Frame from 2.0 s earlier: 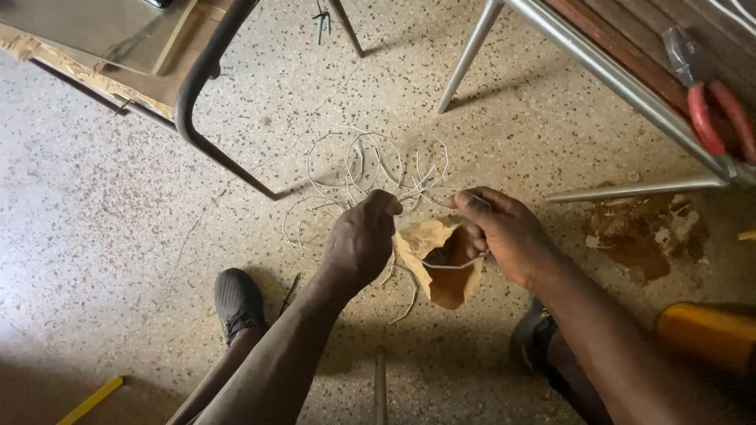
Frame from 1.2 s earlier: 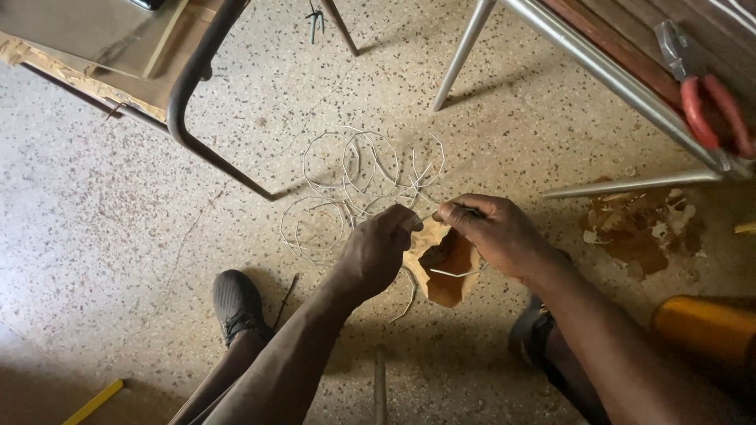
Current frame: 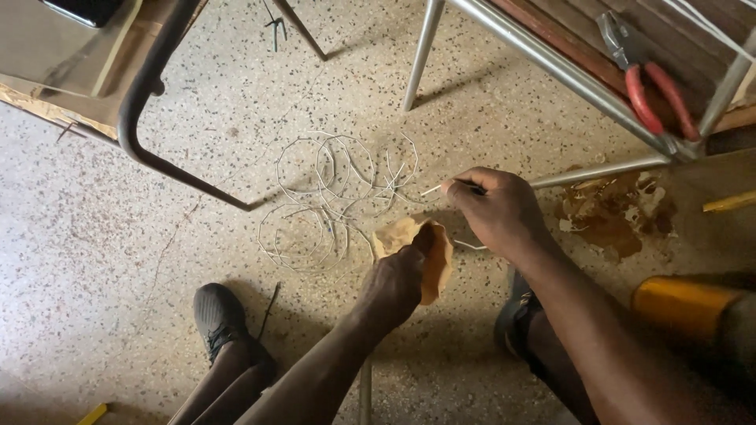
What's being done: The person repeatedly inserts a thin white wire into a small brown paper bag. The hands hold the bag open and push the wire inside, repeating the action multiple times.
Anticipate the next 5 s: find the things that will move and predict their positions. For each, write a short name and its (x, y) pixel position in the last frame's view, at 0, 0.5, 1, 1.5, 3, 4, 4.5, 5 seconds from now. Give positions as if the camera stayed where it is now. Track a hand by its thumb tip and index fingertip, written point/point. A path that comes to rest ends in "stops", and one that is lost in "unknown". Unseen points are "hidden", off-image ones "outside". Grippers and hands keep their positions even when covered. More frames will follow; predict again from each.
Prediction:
thin white wire piece: (463, 189) (472, 154) (438, 169) (446, 170) (449, 239) (448, 224) (444, 226) (420, 222)
left hand: (429, 256)/(429, 269) (252, 134)/(254, 117) outside outside (395, 212)/(398, 215) (379, 205)/(388, 207) (360, 214)/(366, 210) (377, 217)/(385, 221)
right hand: (452, 193)/(447, 192) (463, 162)/(457, 166) (432, 176)/(430, 185) (444, 171)/(438, 182) (428, 204)/(411, 217) (424, 192)/(413, 209) (426, 216)/(419, 222) (417, 217)/(414, 217)

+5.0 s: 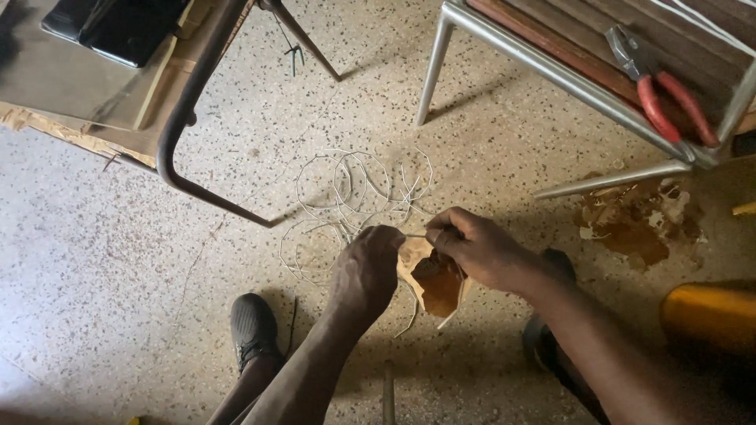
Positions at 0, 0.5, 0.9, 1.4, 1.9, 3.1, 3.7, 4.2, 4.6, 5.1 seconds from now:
thin white wire piece: (439, 238) (445, 226) (441, 223) (427, 240) (432, 256) (428, 252) (430, 242) (422, 247) (417, 278) (414, 236)
left hand: (397, 235)/(405, 239) (412, 259)/(420, 263) (385, 233)/(395, 236) (403, 249)/(410, 250) (413, 275)/(425, 282) (408, 254)/(423, 252) (416, 262)/(429, 268) (405, 251)/(415, 254) (401, 286)/(412, 283) (388, 231)/(399, 237)
right hand: (436, 234)/(433, 234) (452, 223)/(445, 237) (443, 210)/(434, 231) (440, 242)/(431, 248) (439, 244)/(431, 252) (437, 245)/(421, 220) (447, 233)/(440, 244) (435, 246)/(430, 249) (434, 276)/(426, 276) (442, 232)/(431, 238)

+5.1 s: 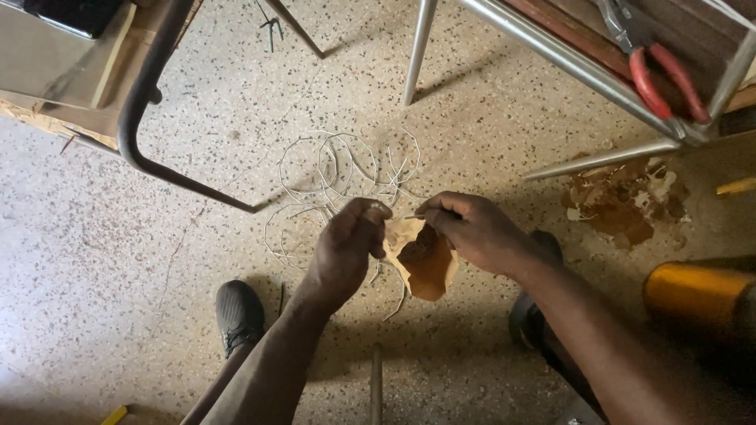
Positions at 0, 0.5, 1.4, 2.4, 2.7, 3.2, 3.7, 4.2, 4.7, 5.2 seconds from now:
thin white wire piece: (405, 217) (408, 235) (417, 249) (428, 253) hidden hidden hidden hidden hidden hidden
thin white wire piece: (310, 234) (310, 234) (310, 234) (310, 234) (310, 234) (310, 234) (399, 297) (452, 215) (405, 192) (393, 203)
left hand: (377, 212)/(389, 218) (399, 239)/(405, 242) (399, 247)/(415, 261) (422, 263)/(427, 263) (343, 232)/(352, 228) (349, 271)/(352, 272) (348, 272)/(348, 273) (342, 227)/(350, 218) (347, 226)/(360, 221) (335, 206)/(354, 194)
right hand: (434, 212)/(423, 218) (428, 232)/(405, 191) (441, 249)/(429, 259) (466, 249)/(447, 244) (460, 226)/(448, 222) (445, 235)/(437, 230) (445, 244)/(437, 235) (435, 210)/(422, 219) (437, 190)/(427, 186) (421, 207)/(411, 216)

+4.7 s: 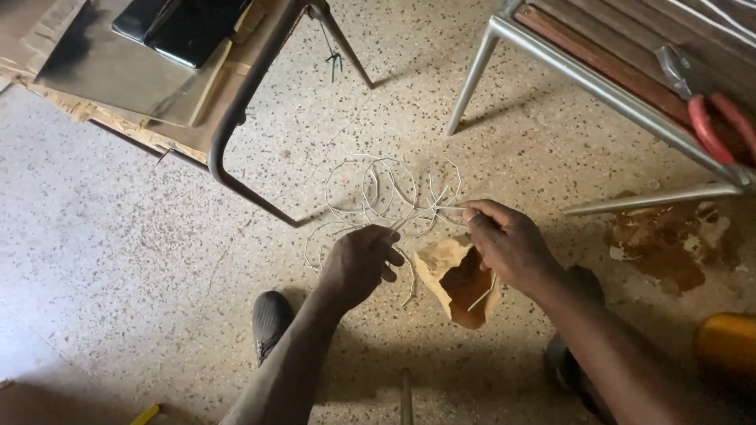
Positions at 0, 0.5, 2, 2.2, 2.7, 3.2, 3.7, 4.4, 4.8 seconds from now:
thin white wire piece: (455, 209) (445, 218) (455, 246) (451, 245) (474, 244) (491, 272) (480, 241) (469, 247) (461, 262)
left hand: (386, 243)/(397, 240) (379, 222)/(395, 214) (412, 240)/(422, 235) (418, 248)/(428, 245) (425, 272)/(435, 276) (447, 298)/(450, 297) (461, 277)/(469, 270) (432, 263)/(441, 265) (438, 257)/(444, 256)
right hand: (472, 216)/(461, 212) (456, 230)/(445, 239) (440, 250)/(432, 254) (444, 257)/(441, 264) (457, 249)/(460, 263) (486, 264)/(491, 283) (473, 228)/(466, 240) (477, 250)/(467, 251) (460, 267)/(457, 273)

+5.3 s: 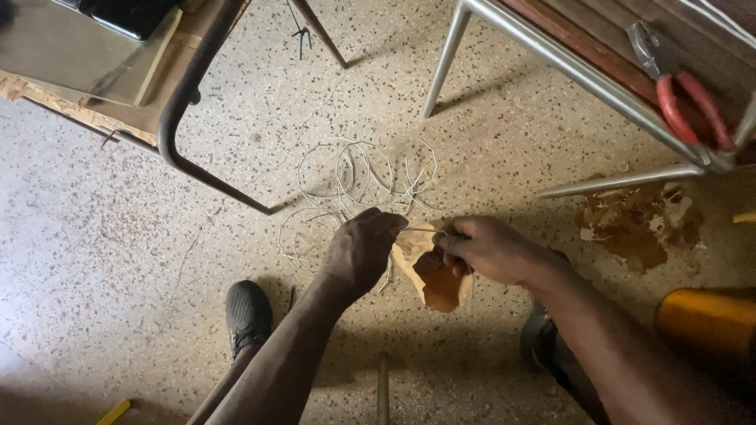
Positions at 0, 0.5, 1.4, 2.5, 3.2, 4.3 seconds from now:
thin white wire piece: (426, 231) (426, 235) (430, 223) (421, 225) (423, 263) (456, 250)
left hand: (397, 230)/(407, 228) (395, 233)/(400, 231) (393, 242)/(404, 242) (404, 237)/(414, 240) (408, 267)/(406, 270) (427, 277)/(437, 266)
right hand: (446, 240)/(440, 239) (452, 240)/(437, 230) (451, 223)/(445, 230) (440, 222)/(430, 227) (442, 252)/(444, 262) (472, 255)/(463, 253)

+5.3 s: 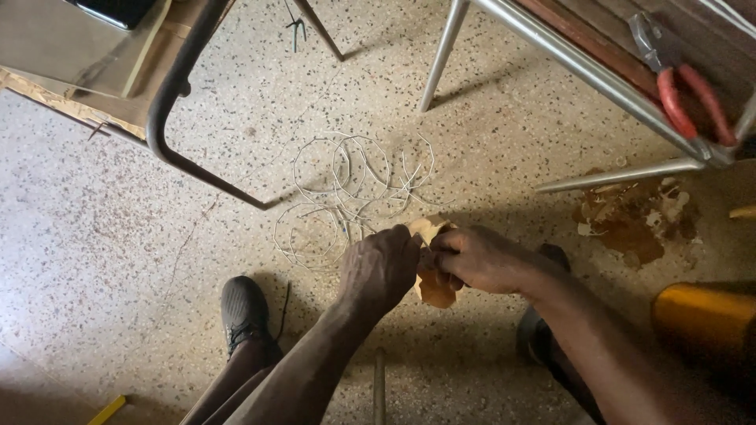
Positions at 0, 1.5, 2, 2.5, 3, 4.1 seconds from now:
thin white wire loop: (361, 166) (361, 166) (390, 197) (395, 245) (423, 211) (430, 208)
left hand: (423, 237)/(406, 256) (363, 205)/(365, 202) (361, 196)/(372, 193) (406, 237)/(399, 251) (344, 224)/(352, 213) (355, 197)/(373, 199)
right hand: (437, 257)/(431, 262) (454, 228)/(454, 221) (480, 181)/(472, 173) (425, 243)/(411, 231) (445, 194)/(434, 193) (456, 198)/(442, 191)

